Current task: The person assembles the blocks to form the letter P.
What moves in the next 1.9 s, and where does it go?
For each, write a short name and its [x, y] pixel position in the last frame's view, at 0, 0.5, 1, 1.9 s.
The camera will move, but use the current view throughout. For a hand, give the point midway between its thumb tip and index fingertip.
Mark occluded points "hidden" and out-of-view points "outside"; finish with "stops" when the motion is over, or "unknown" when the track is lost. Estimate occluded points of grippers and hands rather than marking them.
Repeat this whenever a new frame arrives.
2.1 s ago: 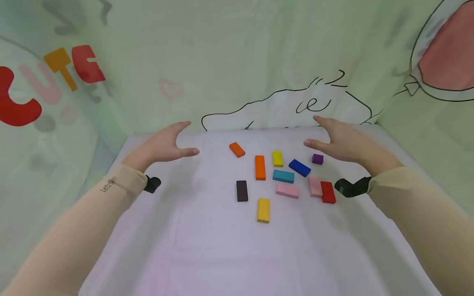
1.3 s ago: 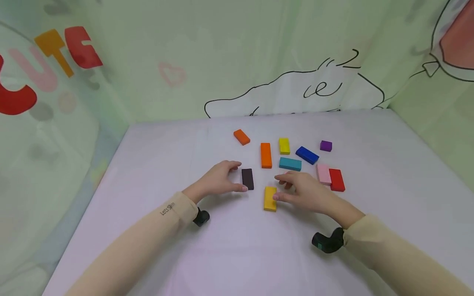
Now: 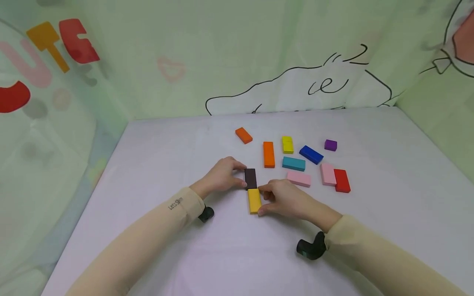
dark brown block: [250, 178] [251, 178] [251, 178] [235, 183]
golden yellow block: [254, 201] [252, 200] [252, 200] [236, 206]
left hand: [257, 176] [258, 176] [257, 179] [242, 183]
right hand: [268, 201] [266, 202] [265, 202] [251, 209]

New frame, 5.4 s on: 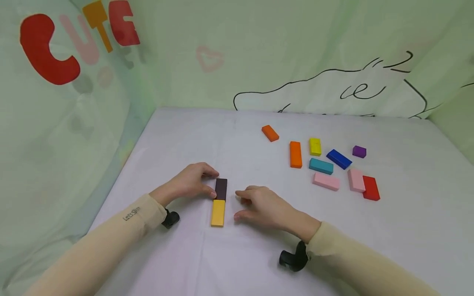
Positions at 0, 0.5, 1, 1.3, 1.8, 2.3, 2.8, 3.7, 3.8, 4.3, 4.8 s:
long orange block: [295, 155] [295, 155] [295, 155] [295, 155] [296, 155] [296, 154] [293, 157] [246, 160] [240, 160] [226, 162] [225, 162]
left hand: [229, 185] [234, 177] [229, 185] [225, 196] [227, 201] stops
right hand: [248, 209] [300, 164] [311, 154] [310, 156] [310, 157] [308, 155] [304, 158] [260, 160] [254, 159] [240, 161] [240, 160]

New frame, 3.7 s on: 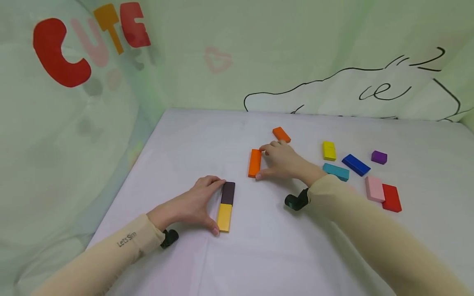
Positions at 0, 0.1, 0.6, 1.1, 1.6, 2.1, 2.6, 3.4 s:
long orange block: [255, 163] [248, 163] [234, 164] [233, 165] [230, 167] stops
right hand: [270, 163] [264, 163] [249, 164] stops

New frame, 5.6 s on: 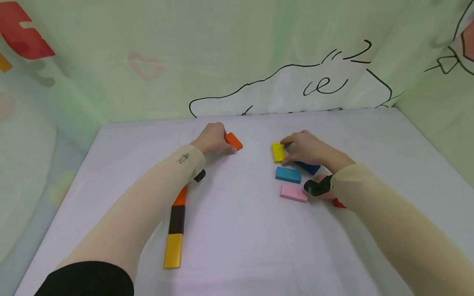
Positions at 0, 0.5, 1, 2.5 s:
short orange block: [234, 141] [249, 139] stops
small bright yellow block: [278, 153] [260, 157] [256, 158] [255, 159]
left hand: [240, 145] [256, 140] stops
right hand: [291, 152] [273, 156] [270, 159] [269, 160]

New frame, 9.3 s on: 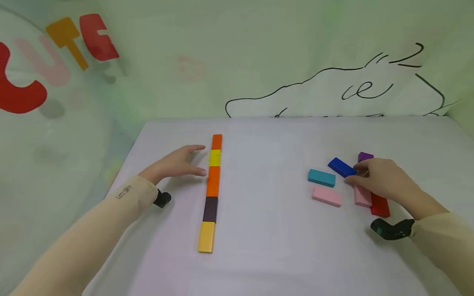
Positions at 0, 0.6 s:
left hand: [217, 161] [221, 185]

